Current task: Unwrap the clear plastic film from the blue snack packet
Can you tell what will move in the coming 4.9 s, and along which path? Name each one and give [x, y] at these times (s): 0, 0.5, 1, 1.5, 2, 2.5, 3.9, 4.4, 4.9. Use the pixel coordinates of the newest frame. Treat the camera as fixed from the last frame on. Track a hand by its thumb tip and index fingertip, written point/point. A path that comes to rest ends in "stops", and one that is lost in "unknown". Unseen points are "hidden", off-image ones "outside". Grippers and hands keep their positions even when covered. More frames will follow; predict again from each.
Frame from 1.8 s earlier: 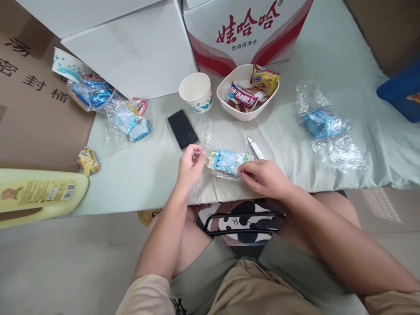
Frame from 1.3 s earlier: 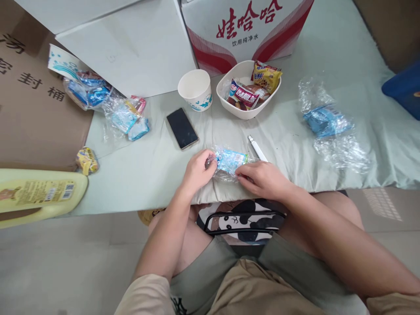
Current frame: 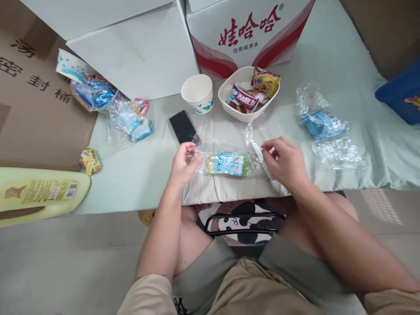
blue and green snack packets: [228, 164] [227, 164] [225, 171] [228, 169] [229, 171] [230, 173] [230, 177] [230, 176] [230, 170]
clear plastic film: [226, 156] [236, 149] [232, 147] [235, 147] [234, 148] [235, 153] stops
white utility knife: [259, 154] [259, 154] [262, 148] [263, 147] [263, 149] [266, 150] [261, 154] stops
left hand: [201, 155]/[196, 147] [207, 161]/[204, 147] [203, 157]/[199, 143] [213, 162]/[214, 160] [213, 162]/[215, 161] [216, 161]/[218, 162] [219, 162]/[221, 163] [218, 162]/[220, 161] [216, 159]/[218, 157]
right hand: [266, 150]/[261, 150] [246, 170]/[236, 162] [241, 172]/[240, 169] [238, 175]/[241, 166] [235, 179]/[236, 166] [235, 183]/[236, 172] [236, 185]/[239, 177] [237, 183]/[236, 173] [240, 179]/[232, 172]

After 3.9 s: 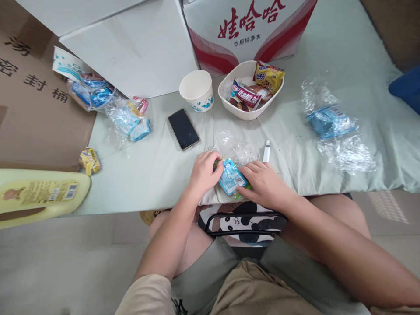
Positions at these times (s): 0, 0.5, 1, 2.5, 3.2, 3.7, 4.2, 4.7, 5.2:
blue and green snack packets: [231, 178] [231, 177] [231, 171] [220, 158] [231, 173] [232, 162] [225, 156] [226, 159] [228, 164]
clear plastic film: [233, 153] [234, 151] [233, 151] [235, 170] [240, 175] [246, 174] [245, 172] [245, 175] [236, 174]
left hand: [219, 163]/[221, 163] [219, 162]/[220, 161] [216, 159]/[219, 157] [209, 154]/[208, 151] [222, 161]/[225, 161] [220, 156]/[220, 154] [214, 153]/[213, 152] [217, 153]/[216, 155] [221, 155]/[218, 158]
right hand: [237, 186]/[240, 177] [238, 184]/[237, 174] [241, 181]/[233, 173] [239, 173]/[240, 156] [237, 187]/[232, 166] [239, 170]/[242, 167] [248, 164]/[239, 159] [245, 170]/[242, 162] [243, 178]/[241, 172]

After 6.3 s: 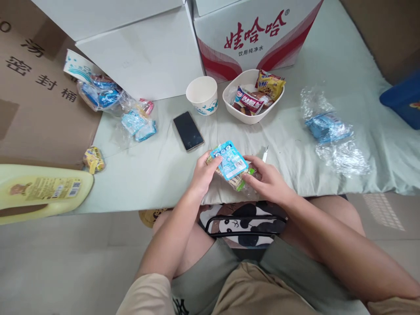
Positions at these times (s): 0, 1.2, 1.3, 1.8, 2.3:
blue and green snack packets: [230, 164] [227, 156] [227, 156] [217, 150] [234, 150]
left hand: [223, 155]/[221, 158] [228, 157]/[217, 144] [228, 157]/[218, 144] [218, 152]/[204, 141] [234, 162]/[232, 150]
right hand: [241, 175]/[239, 160] [248, 172]/[245, 157] [250, 174]/[247, 160] [248, 171]/[245, 170] [249, 175]/[246, 171]

